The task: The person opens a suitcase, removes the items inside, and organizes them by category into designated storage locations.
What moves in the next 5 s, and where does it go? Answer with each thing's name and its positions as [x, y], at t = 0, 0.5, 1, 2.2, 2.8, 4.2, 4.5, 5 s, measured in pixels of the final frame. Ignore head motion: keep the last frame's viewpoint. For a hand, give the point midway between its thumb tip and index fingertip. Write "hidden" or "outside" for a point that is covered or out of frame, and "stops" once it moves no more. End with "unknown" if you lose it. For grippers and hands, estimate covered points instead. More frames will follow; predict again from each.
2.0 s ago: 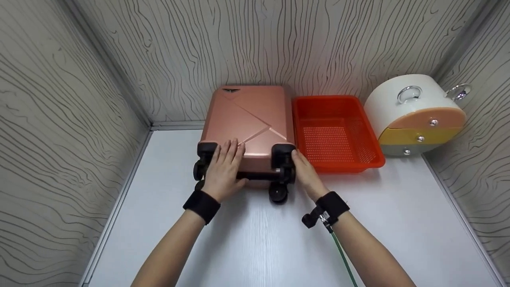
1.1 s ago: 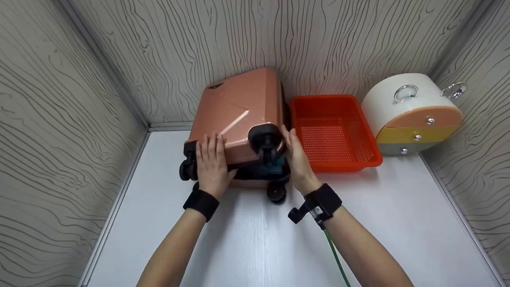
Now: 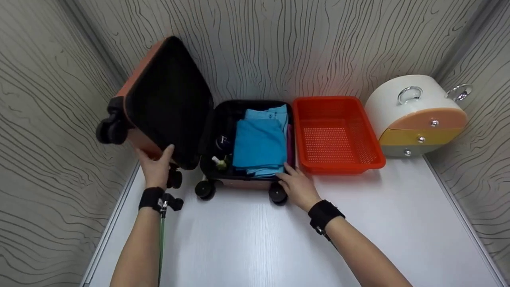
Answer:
rose-gold wheeled suitcase: [203, 132] [204, 139] [204, 143] stops
left hand: [160, 150] [156, 163] [162, 173] [192, 148] [243, 154] [243, 160] [242, 157] [244, 164]
right hand: [284, 185] [284, 185] [285, 184] [316, 172] [315, 173] [288, 151] [288, 154] [283, 156]

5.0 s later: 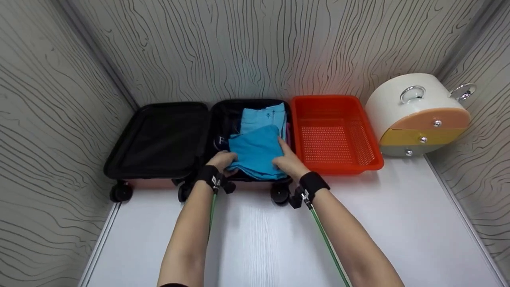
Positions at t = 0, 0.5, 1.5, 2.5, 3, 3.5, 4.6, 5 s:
folded teal cloth: [257, 151] [258, 154] [321, 120] [328, 133] stops
light blue shorts with stripe: [264, 120] [264, 120] [264, 120] [264, 120] [264, 120] [263, 132] [264, 135] [266, 134]
left hand: [243, 166] [243, 155] [311, 132] [302, 131] [253, 134] [247, 149] [246, 149] [249, 142]
right hand: [283, 158] [284, 155] [344, 135] [355, 153] [312, 136] [285, 149] [285, 150] [289, 148]

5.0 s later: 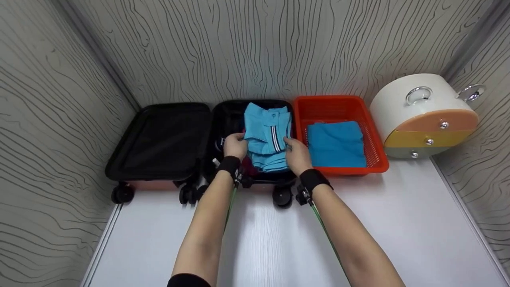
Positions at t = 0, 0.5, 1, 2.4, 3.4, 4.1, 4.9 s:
light blue shorts with stripe: [268, 137] [282, 120] [324, 115] [329, 139] stops
pink-red shirt: [250, 166] [250, 166] [250, 166] [250, 166] [265, 142] stops
left hand: [251, 144] [266, 128] [304, 130] [271, 135] [260, 165] [269, 171] [267, 170]
right hand: [292, 150] [310, 134] [349, 135] [357, 144] [285, 158] [276, 166] [281, 166]

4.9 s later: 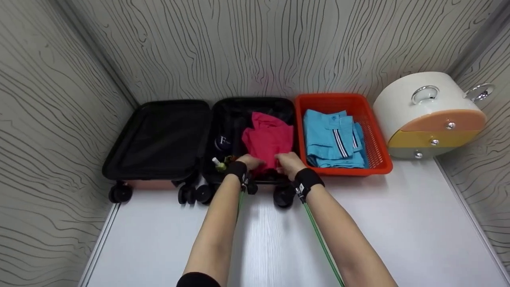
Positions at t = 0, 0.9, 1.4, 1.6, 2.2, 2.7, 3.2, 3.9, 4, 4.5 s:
pink-red shirt: [269, 141] [267, 143] [269, 142] [275, 135] [319, 111] [333, 134] [336, 138] stops
left hand: [268, 170] [259, 163] [261, 146] [270, 135] [312, 126] [323, 151] [322, 156] [265, 130] [258, 129] [233, 125]
right hand: [282, 166] [286, 158] [292, 145] [295, 141] [340, 125] [354, 147] [362, 152] [381, 116] [390, 113] [417, 106]

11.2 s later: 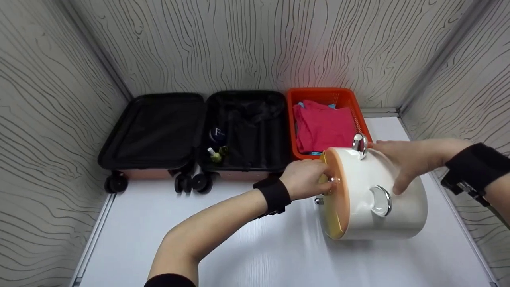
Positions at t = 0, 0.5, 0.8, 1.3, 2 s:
left hand: [340, 189] [334, 188] [322, 187] [304, 188] [262, 159]

